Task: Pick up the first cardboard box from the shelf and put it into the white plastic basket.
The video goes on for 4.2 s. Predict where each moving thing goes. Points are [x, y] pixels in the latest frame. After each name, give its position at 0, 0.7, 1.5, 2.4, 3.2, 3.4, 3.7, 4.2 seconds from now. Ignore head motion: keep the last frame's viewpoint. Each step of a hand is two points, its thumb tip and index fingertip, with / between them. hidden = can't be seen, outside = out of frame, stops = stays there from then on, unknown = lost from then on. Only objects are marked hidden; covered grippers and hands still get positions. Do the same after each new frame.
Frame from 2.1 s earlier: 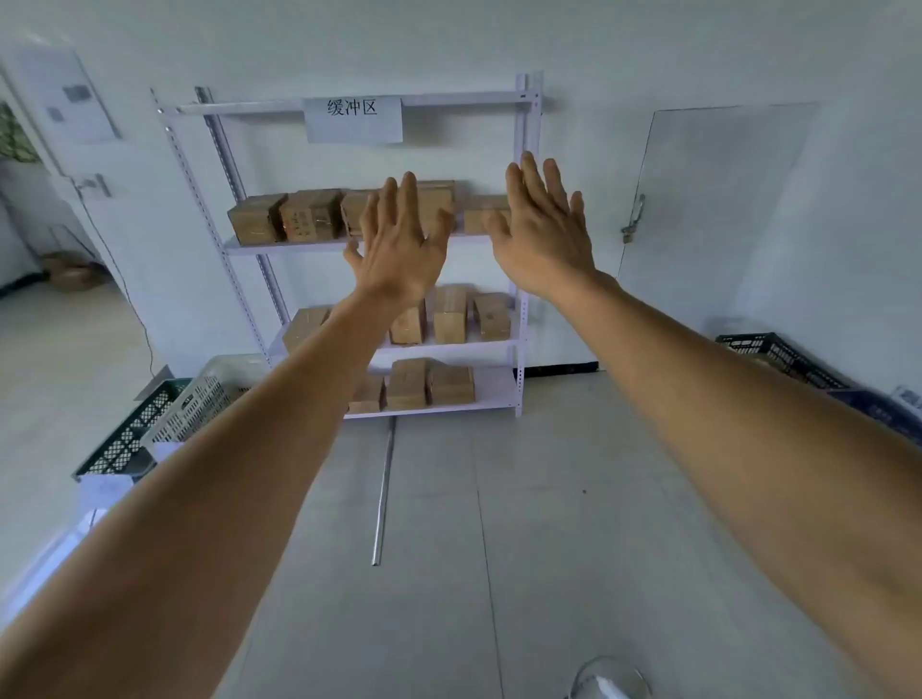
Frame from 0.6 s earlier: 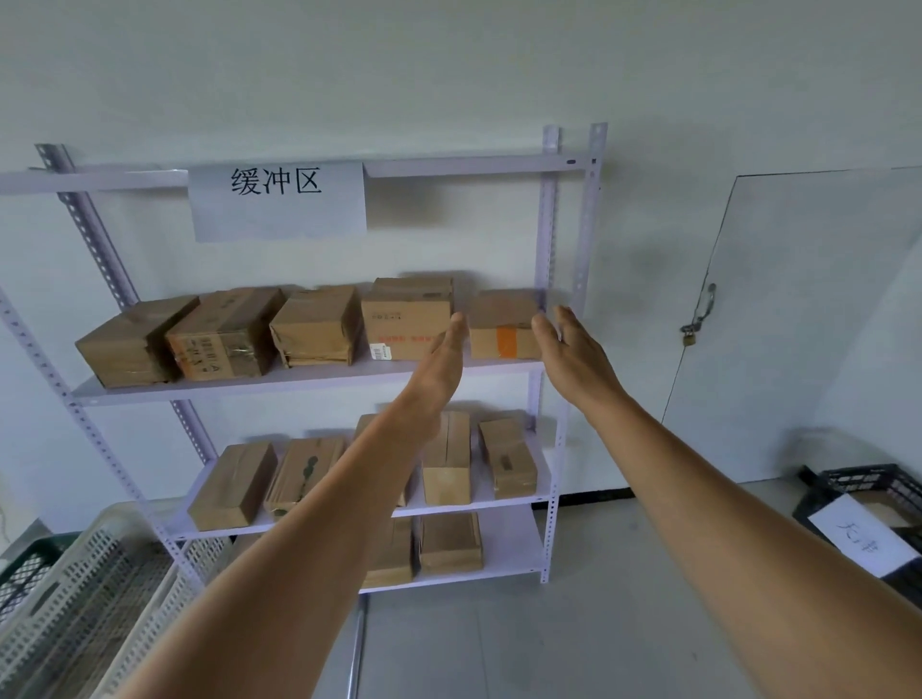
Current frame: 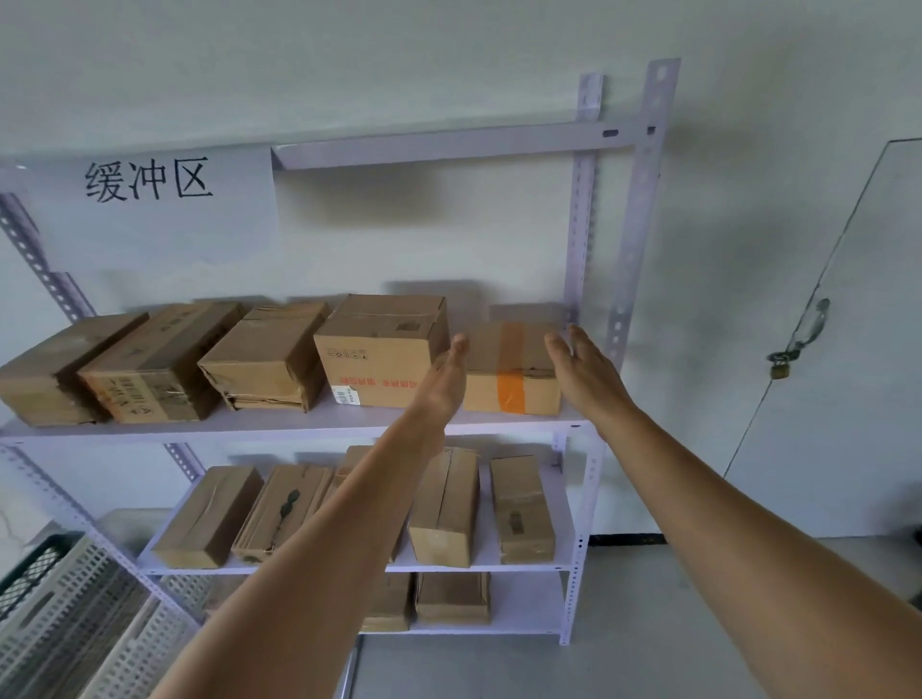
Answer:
small cardboard box with orange tape: [511, 368] [513, 363] [518, 335] [516, 357] [517, 324] [516, 315] [502, 301] [317, 333]
left hand: [461, 331]/[456, 351] [472, 318]/[464, 345] [461, 297]/[466, 323] [455, 313]/[474, 337] [461, 317]/[484, 319] [459, 312]/[480, 314] [434, 299]/[456, 303] [211, 349]/[270, 332]
right hand: [551, 331]/[570, 320] [542, 317]/[555, 317] [578, 295]/[569, 314] [580, 311]/[560, 329] [571, 317]/[572, 312] [571, 305]/[569, 300] [564, 291]/[556, 283] [384, 313]/[397, 296]

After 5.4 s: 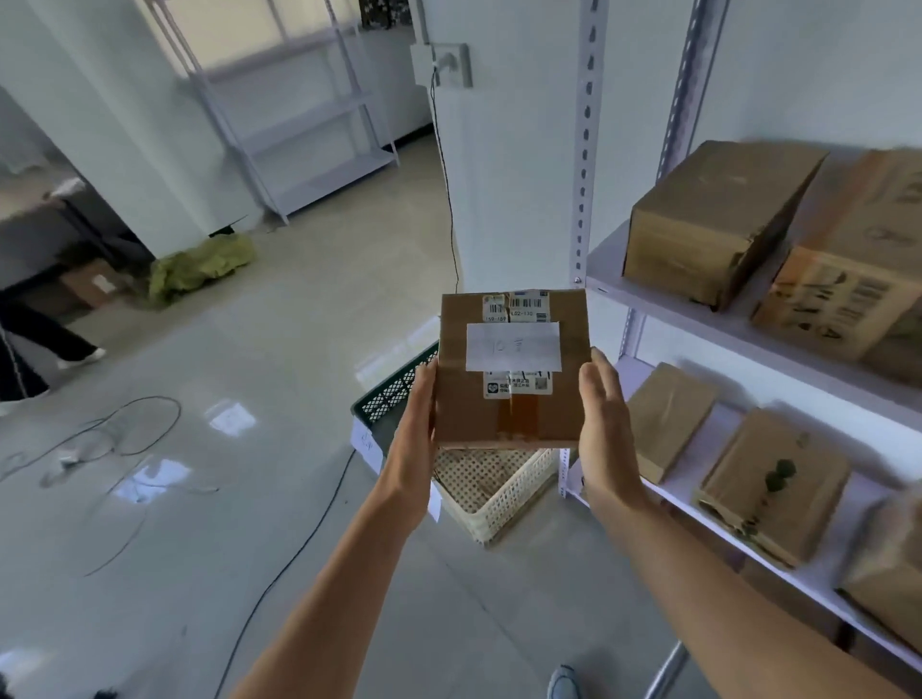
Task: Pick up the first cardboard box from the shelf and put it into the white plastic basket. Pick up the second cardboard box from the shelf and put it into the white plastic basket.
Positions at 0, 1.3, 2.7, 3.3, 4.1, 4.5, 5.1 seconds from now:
small cardboard box with orange tape: [513, 369] [501, 374] [525, 399] [524, 407] [524, 407] [524, 407] hidden
left hand: [429, 366]/[472, 364] [474, 342]/[484, 358] [513, 398]/[510, 398] [505, 332]/[509, 336] [423, 166]/[468, 175] [456, 193]/[519, 199] [898, 360]/outside
right hand: [589, 365]/[595, 344] [506, 380]/[526, 380] [520, 418]/[538, 407] [528, 352]/[540, 354] [460, 181]/[496, 174] [502, 228]/[566, 207] outside

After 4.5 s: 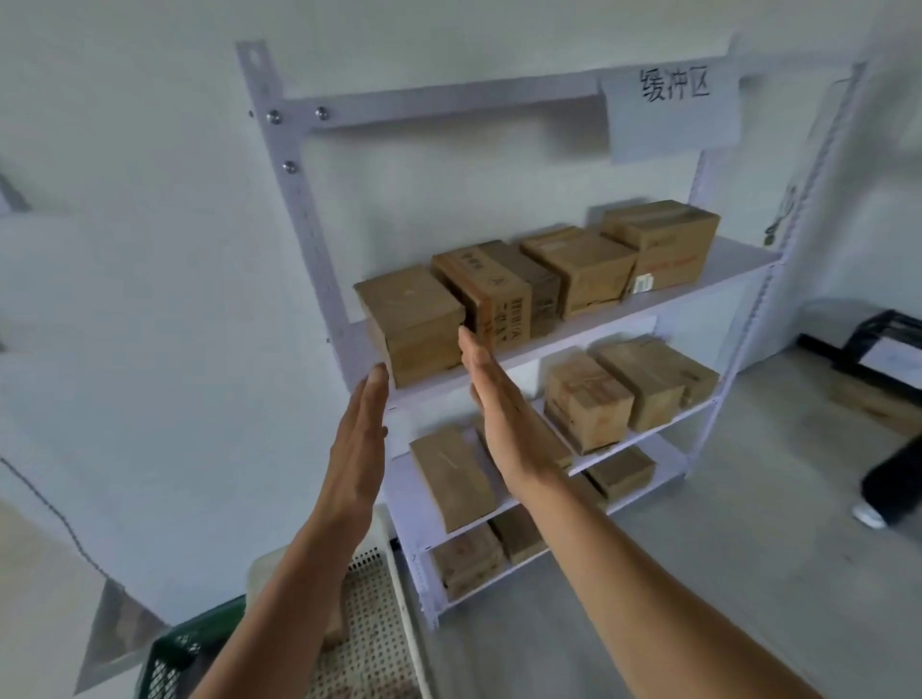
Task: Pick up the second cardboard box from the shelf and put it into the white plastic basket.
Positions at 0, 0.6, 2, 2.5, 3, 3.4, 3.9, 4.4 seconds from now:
cardboard box with red print and red-yellow striped tape: [661, 245] [661, 245] [659, 241] [662, 232] [667, 248] [670, 229] [674, 246] [677, 226]
left hand: [380, 370]/[383, 356] [655, 284]/[618, 295] [645, 190]/[624, 213] [656, 197]/[643, 218] [647, 235]/[644, 246] [649, 211]/[657, 223] [658, 226]/[660, 231] [675, 222]/[669, 222]
right hand: [476, 353]/[460, 325] [745, 297]/[715, 284] [705, 185]/[679, 216] [719, 191]/[693, 214] [730, 208]/[698, 225] [729, 198]/[706, 210] [723, 211]/[716, 226] [740, 208]/[718, 207]

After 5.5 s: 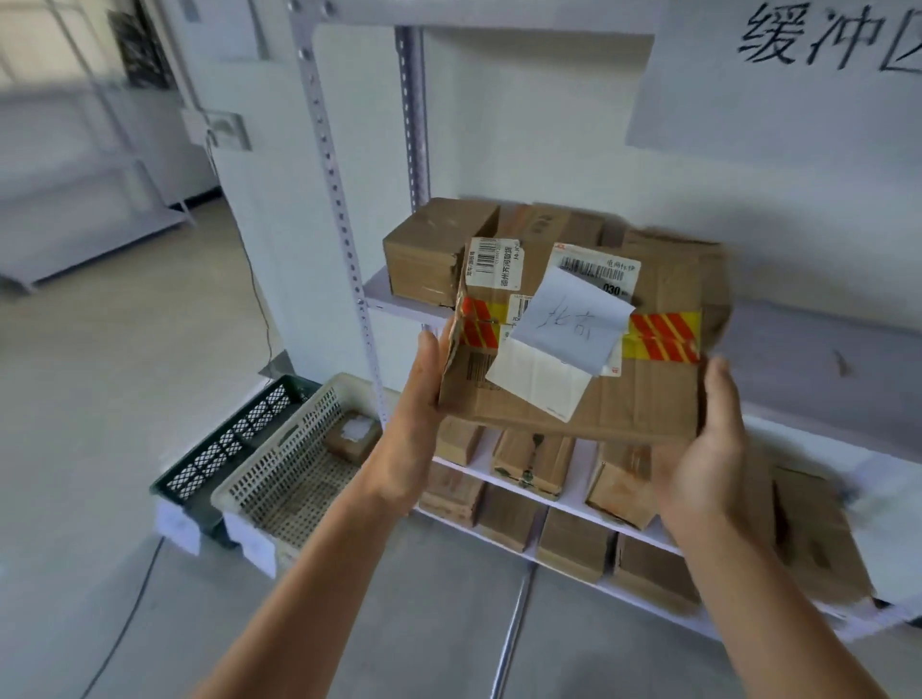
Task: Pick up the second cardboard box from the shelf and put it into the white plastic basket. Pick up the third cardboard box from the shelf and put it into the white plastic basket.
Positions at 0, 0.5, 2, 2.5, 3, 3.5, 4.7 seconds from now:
cardboard box with red print and red-yellow striped tape: [576, 340] [281, 342] [332, 418] [347, 427] [370, 440] [365, 433] [365, 433]
left hand: [431, 338]/[501, 323] [180, 362]/[248, 354] [314, 409]/[326, 428] [346, 416]/[345, 422] [373, 429]/[375, 429] [360, 419]/[361, 420] [224, 262]/[263, 265]
right hand: [715, 357]/[647, 345] [383, 347]/[372, 348] [353, 434]/[366, 440] [341, 460]/[351, 465] [354, 469]/[360, 469] [355, 462]/[357, 469] [267, 267]/[294, 259]

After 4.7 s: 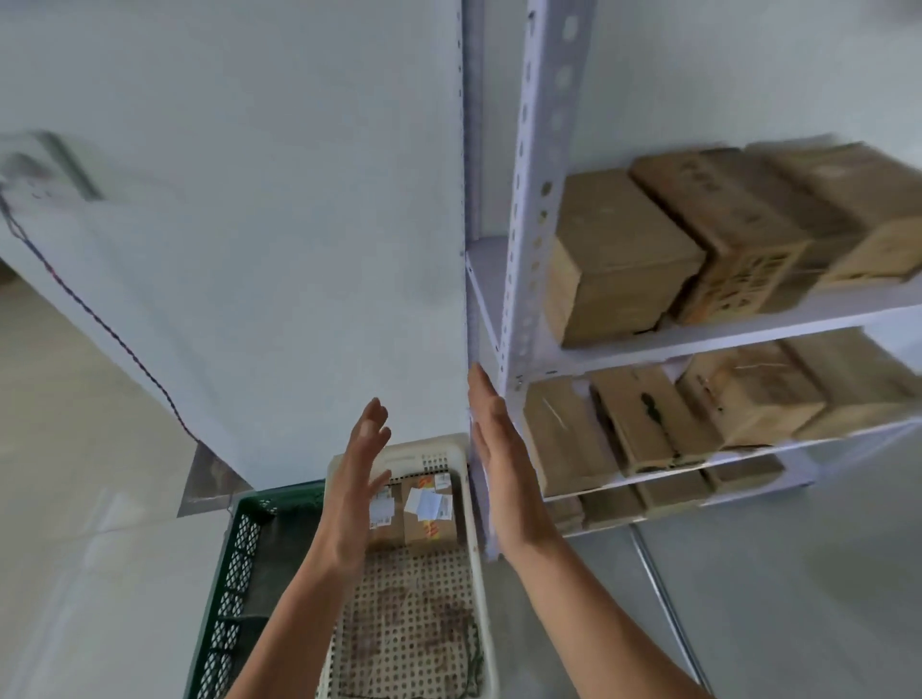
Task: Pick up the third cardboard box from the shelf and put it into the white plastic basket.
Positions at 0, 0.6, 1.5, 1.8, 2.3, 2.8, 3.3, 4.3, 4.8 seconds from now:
worn brown cardboard box with white label: [857, 209] [857, 209] [857, 209] [857, 209] [901, 191] outside outside [887, 234] outside
left hand: [367, 433]/[384, 391] outside/[837, 371] outside/[860, 140] [899, 142]/[811, 165] [902, 124]/[881, 152] outside/[900, 166] outside/[890, 173] [892, 215]/[878, 223] outside/[905, 196]
right hand: [481, 401]/[469, 360] outside outside outside outside outside outside outside outside

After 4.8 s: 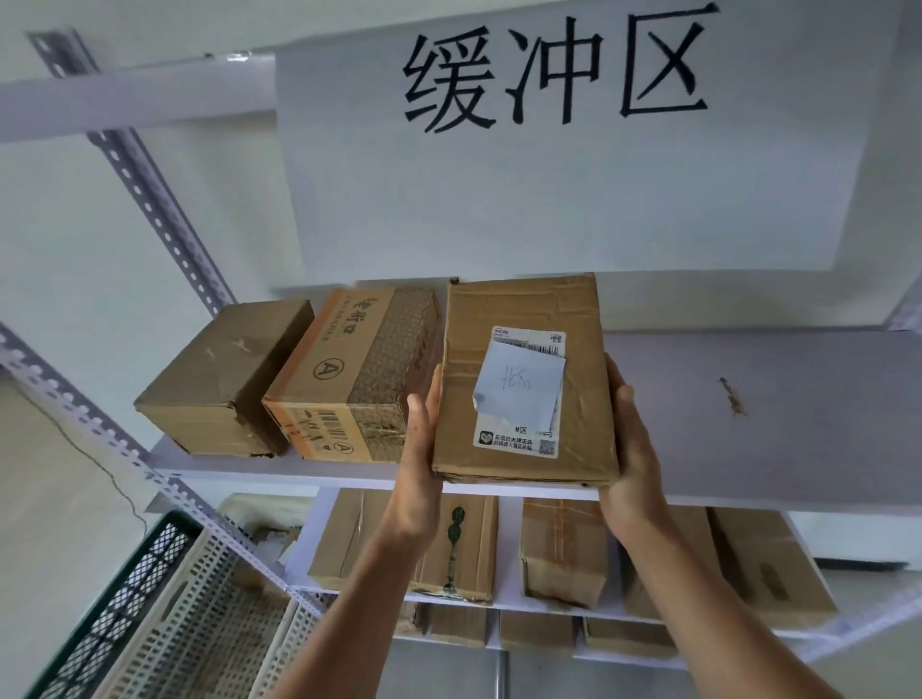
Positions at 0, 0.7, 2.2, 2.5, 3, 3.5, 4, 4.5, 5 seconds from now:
worn brown cardboard box with white label: [524, 380] [335, 543] [50, 607] [126, 622] [203, 628] [221, 616] [222, 621] [176, 614] [176, 614]
left hand: [423, 397]/[461, 372] [210, 543]/[305, 500] outside/[29, 595] [73, 609]/[110, 617] [166, 608]/[185, 633] [193, 622]/[199, 621] [196, 630]/[200, 628] [150, 551]/[180, 548] [18, 529]/[84, 514]
right hand: [622, 398]/[583, 366] [496, 550]/[455, 485] [91, 589]/[118, 588] [159, 603]/[173, 620] [225, 626]/[238, 627] [238, 627]/[255, 625] [241, 633]/[253, 631] [221, 553]/[238, 542] [58, 518]/[111, 495]

